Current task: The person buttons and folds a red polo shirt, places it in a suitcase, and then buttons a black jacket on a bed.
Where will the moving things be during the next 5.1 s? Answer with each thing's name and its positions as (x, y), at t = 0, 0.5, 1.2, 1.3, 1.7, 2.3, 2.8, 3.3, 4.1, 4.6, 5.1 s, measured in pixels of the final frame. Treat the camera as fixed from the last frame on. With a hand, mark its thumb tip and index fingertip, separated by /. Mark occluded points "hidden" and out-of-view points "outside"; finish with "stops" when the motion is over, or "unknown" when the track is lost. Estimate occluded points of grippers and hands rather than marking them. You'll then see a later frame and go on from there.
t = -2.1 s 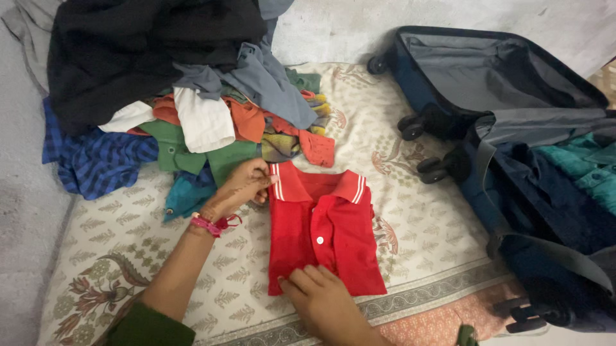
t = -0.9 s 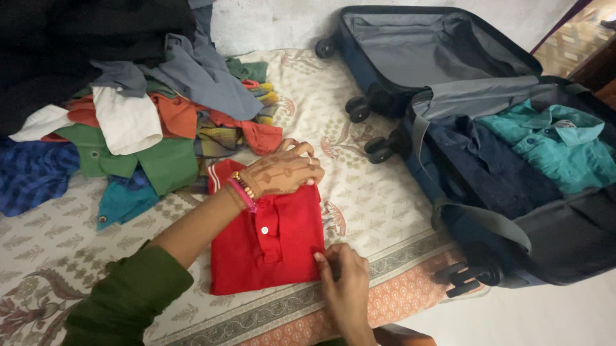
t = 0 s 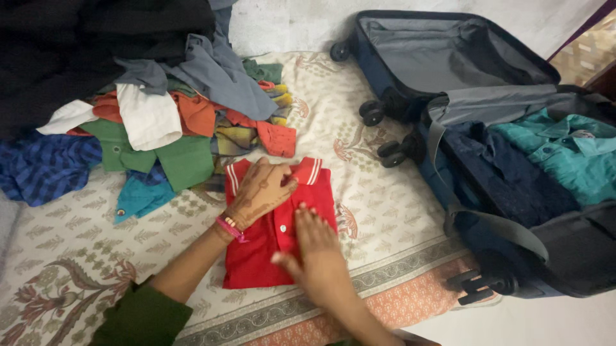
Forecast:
left hand: (298, 181)/(291, 169) (252, 153)/(249, 148) (253, 153)/(255, 141) (256, 153)/(260, 143) (238, 173)/(247, 168) (235, 177)/(249, 155) (229, 169)/(249, 154) (251, 170)/(253, 164) (265, 167)/(258, 159) (265, 164)/(257, 155) (265, 167)/(258, 144)
right hand: (273, 252)/(301, 207) (328, 216)/(325, 207) (298, 155)/(296, 142) (300, 155)/(294, 145) (330, 165)/(318, 158) (323, 167)/(311, 152) (321, 170)/(308, 156) (317, 169)/(304, 164) (310, 163)/(313, 167) (307, 164)/(303, 152) (298, 166)/(306, 147)

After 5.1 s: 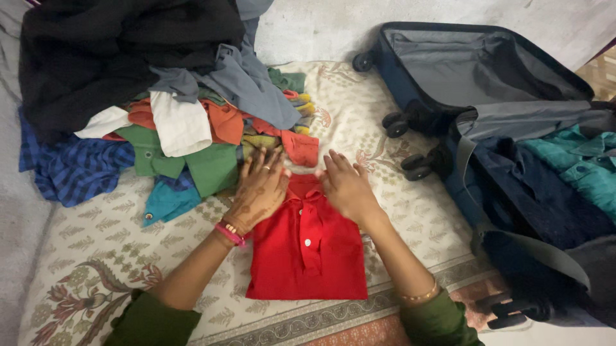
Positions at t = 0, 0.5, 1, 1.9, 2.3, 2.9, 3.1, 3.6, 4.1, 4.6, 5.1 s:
left hand: (287, 176)/(281, 153) (293, 196)/(287, 179) (297, 218)/(292, 209) (296, 217)/(297, 217) (302, 223)/(299, 216) (295, 220)/(292, 211) (292, 217)/(291, 211) (297, 213)/(291, 193) (288, 241)/(272, 207) (301, 220)/(286, 211) (296, 224)/(289, 215)
right hand: (321, 177)/(328, 157) (319, 214)/(309, 200) (321, 221)/(311, 213) (309, 222)/(302, 211) (311, 221)/(303, 209) (309, 222)/(309, 213) (314, 227)/(304, 219) (328, 217)/(311, 201) (314, 259)/(311, 216) (306, 218)/(295, 208) (307, 224)/(305, 211)

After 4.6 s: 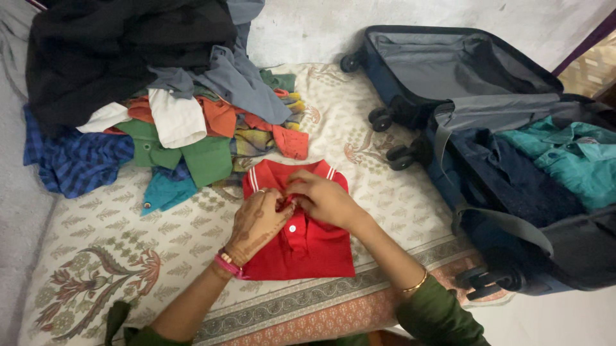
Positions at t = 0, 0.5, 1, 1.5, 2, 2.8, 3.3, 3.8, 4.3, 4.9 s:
left hand: (294, 207)/(280, 200) (290, 212)/(283, 203) (286, 209)/(286, 207) (283, 206)/(281, 202) (285, 209)/(275, 196) (300, 245)/(281, 198) (310, 268)/(309, 240) (301, 247)/(313, 225) (301, 238)/(307, 225) (306, 238)/(308, 228)
right hand: (299, 204)/(288, 194) (300, 209)/(297, 197) (301, 208)/(300, 199) (297, 208)/(299, 199) (305, 207)/(296, 200) (293, 196)/(294, 180) (302, 193)/(298, 169) (327, 237)/(322, 220) (333, 252)/(315, 233) (330, 256)/(315, 245)

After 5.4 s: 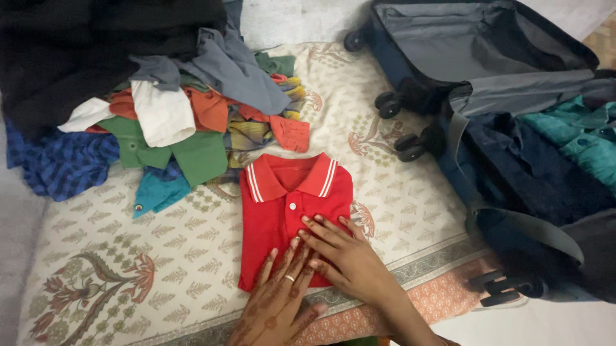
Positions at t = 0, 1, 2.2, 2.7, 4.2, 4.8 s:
left hand: (323, 306)/(312, 256) (244, 256)/(244, 248) (235, 224)/(224, 198) (234, 233)/(221, 208) (256, 225)/(230, 191) (259, 211)/(243, 171)
right hand: (311, 263)/(301, 231) (347, 252)/(352, 248) (350, 220)/(348, 232) (350, 227)/(355, 222) (347, 209)/(361, 197) (331, 195)/(356, 172)

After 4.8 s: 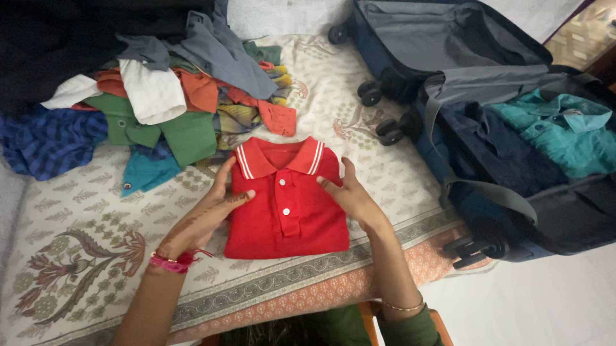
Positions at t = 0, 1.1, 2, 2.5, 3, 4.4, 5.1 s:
red polo shirt: (287, 201) (301, 192) (552, 154) (542, 173) (542, 198) (524, 211) (518, 212)
left hand: (252, 193)/(235, 157) (261, 206)/(258, 150) (490, 132)/(519, 91) (503, 152)/(539, 128) (501, 171)/(543, 154) (548, 207)/(553, 182) (531, 202)/(520, 175)
right hand: (319, 179)/(342, 159) (342, 199)/(336, 154) (589, 187)/outside (562, 209)/(599, 178) (559, 239)/(579, 219) (516, 257)/(503, 261) (506, 232)/(537, 186)

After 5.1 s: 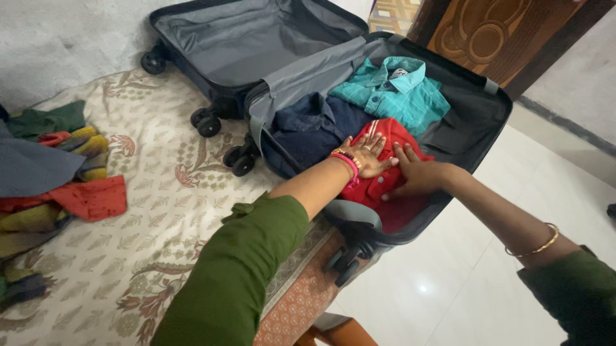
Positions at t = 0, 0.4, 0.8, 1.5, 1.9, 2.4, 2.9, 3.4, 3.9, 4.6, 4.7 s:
red polo shirt: (390, 176) (397, 172) (362, 176) stops
black jacket: outside outside outside outside outside outside outside outside (2, 320) (35, 322) (48, 315)
left hand: (397, 162)/(384, 136) (385, 159)/(373, 134) (298, 129)/(278, 93) (17, 178)/outside outside outside outside outside outside outside outside
right hand: (386, 202)/(398, 143) (401, 166)/(402, 129) (332, 134)/(342, 92) (42, 188)/(29, 135) outside outside outside (66, 285)/outside outside (78, 259)/(58, 212) (99, 247)/(82, 203)

